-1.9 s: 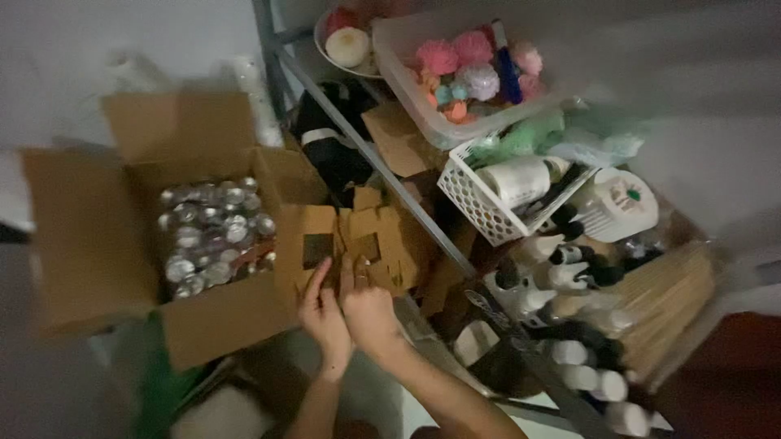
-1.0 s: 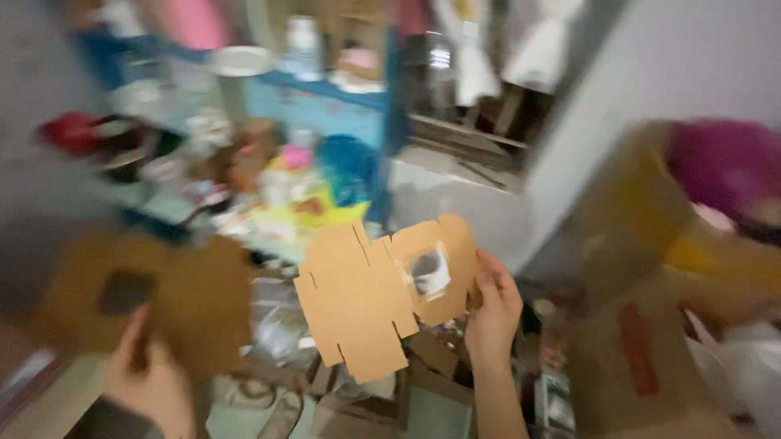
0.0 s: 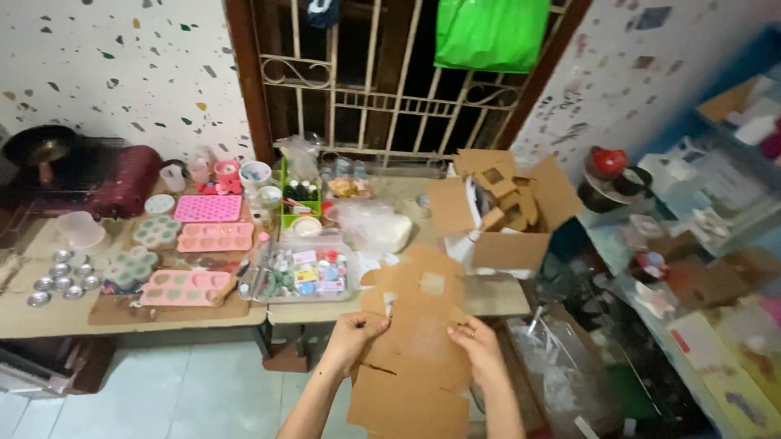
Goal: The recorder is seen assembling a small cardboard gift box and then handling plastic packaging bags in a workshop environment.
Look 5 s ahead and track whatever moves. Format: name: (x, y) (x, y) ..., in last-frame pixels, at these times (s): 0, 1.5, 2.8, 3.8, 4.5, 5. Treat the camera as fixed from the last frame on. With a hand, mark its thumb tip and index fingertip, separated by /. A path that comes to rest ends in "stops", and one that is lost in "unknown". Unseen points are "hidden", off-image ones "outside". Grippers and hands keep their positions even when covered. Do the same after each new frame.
brown cardboard window gift box: (415, 341) (359, 145) (333, 186) (333, 171) (346, 182) (328, 176)
left hand: (387, 324)/(386, 330) (354, 169)/(343, 118) (309, 184)/(320, 174) (330, 177)/(333, 176) (345, 200)/(339, 163) (331, 171)/(313, 157)
right hand: (452, 334)/(451, 320) (377, 161)/(374, 147) (353, 183)/(341, 161) (341, 165)/(347, 153) (350, 169)/(361, 167) (379, 145)/(378, 134)

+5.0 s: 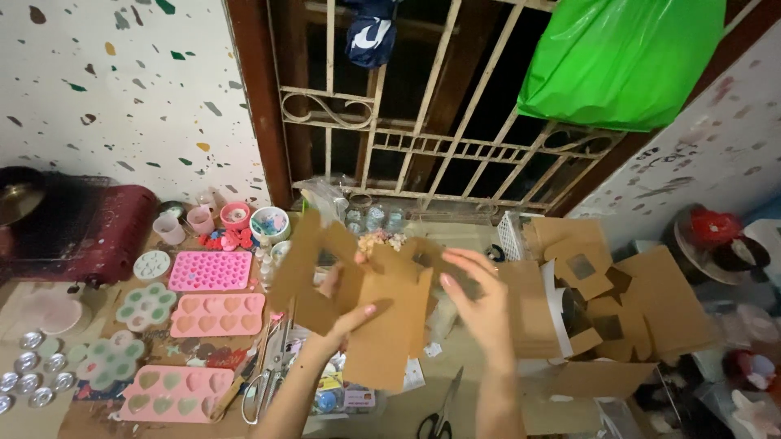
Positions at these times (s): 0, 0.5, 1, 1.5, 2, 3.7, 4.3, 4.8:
brown cardboard window gift box: (364, 305) (370, 315) (368, 327) (365, 333) (366, 346) (372, 354) (371, 327) (381, 309)
left hand: (370, 309)/(343, 265) (380, 355)/(357, 266) (331, 277)/(355, 261) (333, 289)/(366, 286) (338, 296)/(364, 294) (377, 301)/(388, 303) (346, 317)/(379, 307) (348, 322)/(388, 304)
right hand: (441, 277)/(440, 259) (385, 373)/(412, 267) (365, 371)/(401, 297) (415, 291)/(413, 274) (406, 303)/(394, 307) (407, 322)/(402, 317) (391, 374)/(385, 356) (397, 353)/(396, 346)

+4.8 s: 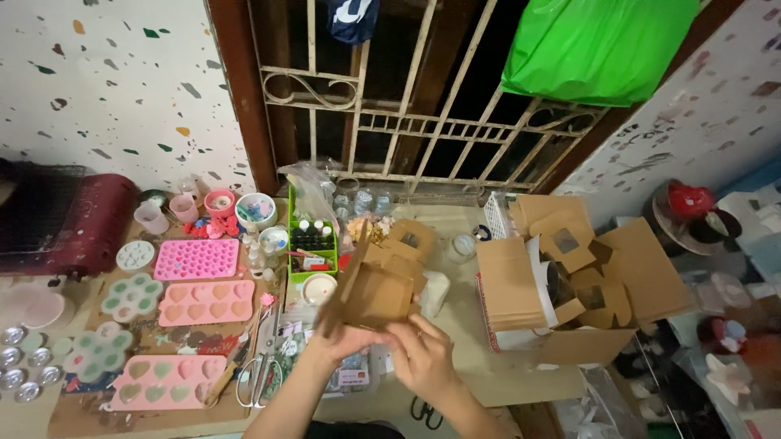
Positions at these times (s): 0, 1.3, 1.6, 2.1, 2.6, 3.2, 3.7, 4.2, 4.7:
brown cardboard window gift box: (372, 290) (394, 295) (401, 278) (400, 293) (604, 249) (574, 236) stops
brown cardboard window gift box: (403, 246) (403, 246) (403, 246) (403, 246) (403, 246) (392, 272) (393, 261) (427, 269) (459, 281)
left hand: (339, 304)/(380, 285) (363, 279)/(385, 283) (359, 288)/(383, 276) (356, 293)/(380, 285) (351, 275)/(371, 271) (327, 294)/(331, 286) (338, 301)/(329, 294) (390, 293)/(386, 289) (409, 349)/(417, 311)
right hand: (389, 334)/(388, 326) (387, 335)/(381, 320) (382, 319)/(381, 325) (375, 333)/(374, 319) (576, 275)/(577, 281) (403, 284)/(424, 242) (432, 257)/(429, 250) (468, 288)/(466, 267) (465, 303)/(474, 322)

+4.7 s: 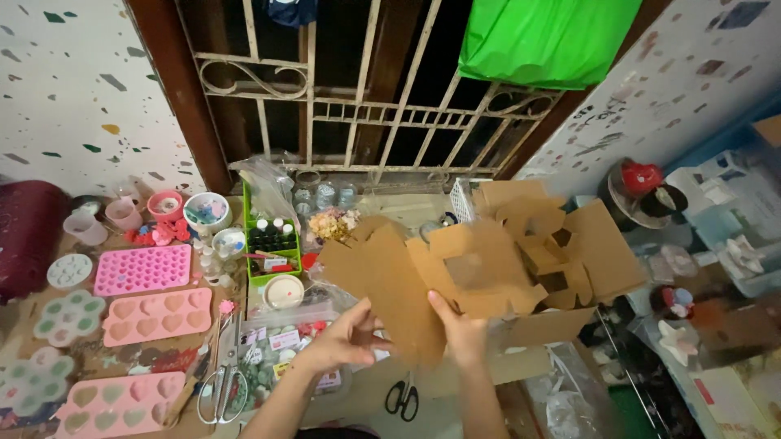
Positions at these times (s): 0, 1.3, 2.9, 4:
brown cardboard window gift box: (421, 287) (351, 329) (356, 354) (344, 369)
left hand: (378, 355)/(384, 313) (365, 338)/(365, 320) (311, 307)/(327, 284) (340, 299)/(364, 309)
right hand: (433, 300)/(443, 318) (375, 322)/(386, 299) (365, 398)/(383, 317) (387, 326)/(375, 314)

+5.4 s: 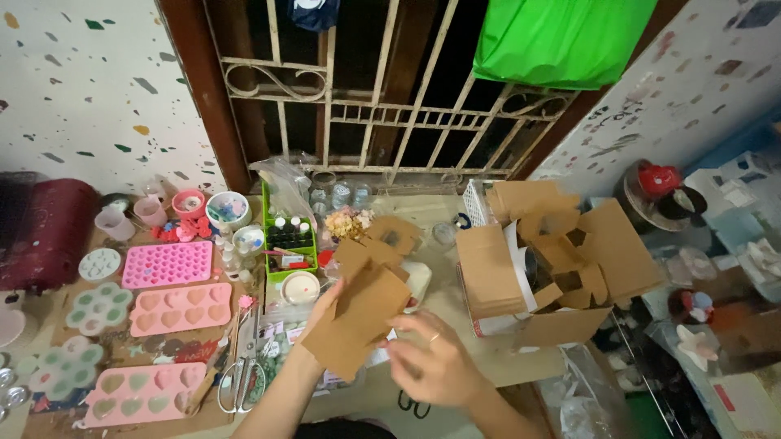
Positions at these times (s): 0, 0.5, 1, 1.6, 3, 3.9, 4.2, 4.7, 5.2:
brown cardboard window gift box: (358, 317) (378, 292) (392, 292) (379, 296) (426, 290) (543, 221) stops
brown cardboard window gift box: (378, 246) (378, 246) (378, 246) (378, 246) (378, 246) (380, 254) (374, 260) (380, 263) (368, 259)
left hand: (343, 280)/(378, 278) (349, 287)/(390, 277) (364, 295)/(386, 298) (346, 295)/(370, 293) (395, 290)/(420, 292) (345, 294)/(355, 292) (342, 305)/(353, 305) (350, 318)/(356, 319) (348, 288)/(349, 284)
right hand: (393, 350)/(391, 343) (375, 333)/(387, 332) (371, 353)/(358, 325) (370, 329)/(379, 316) (418, 325)/(415, 317) (406, 274)/(416, 279) (390, 281)/(404, 275) (407, 285)/(410, 280) (404, 289)/(400, 282)

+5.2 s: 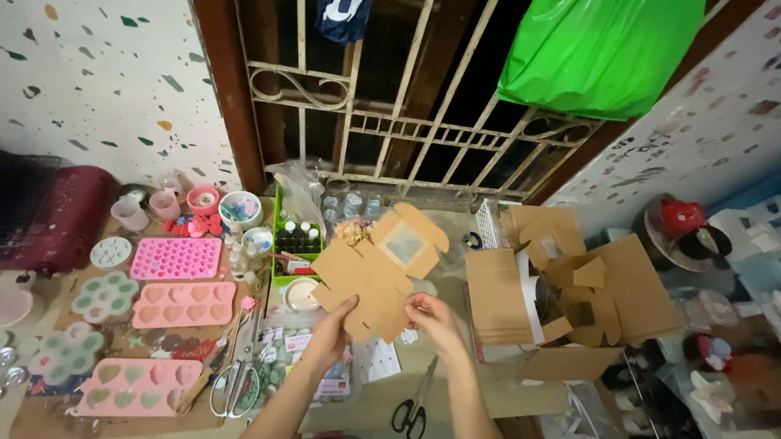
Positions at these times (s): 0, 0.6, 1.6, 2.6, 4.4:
brown cardboard window gift box: (376, 274) (406, 295) (403, 329) (393, 345) (367, 353)
left hand: (353, 301)/(355, 296) (369, 327)/(378, 302) (375, 333)/(387, 312) (384, 378)/(381, 280) (364, 296)/(386, 310)
right hand: (409, 307)/(405, 299) (414, 307)/(421, 292) (406, 306)/(411, 299) (396, 393)/(423, 293) (410, 318)/(397, 316)

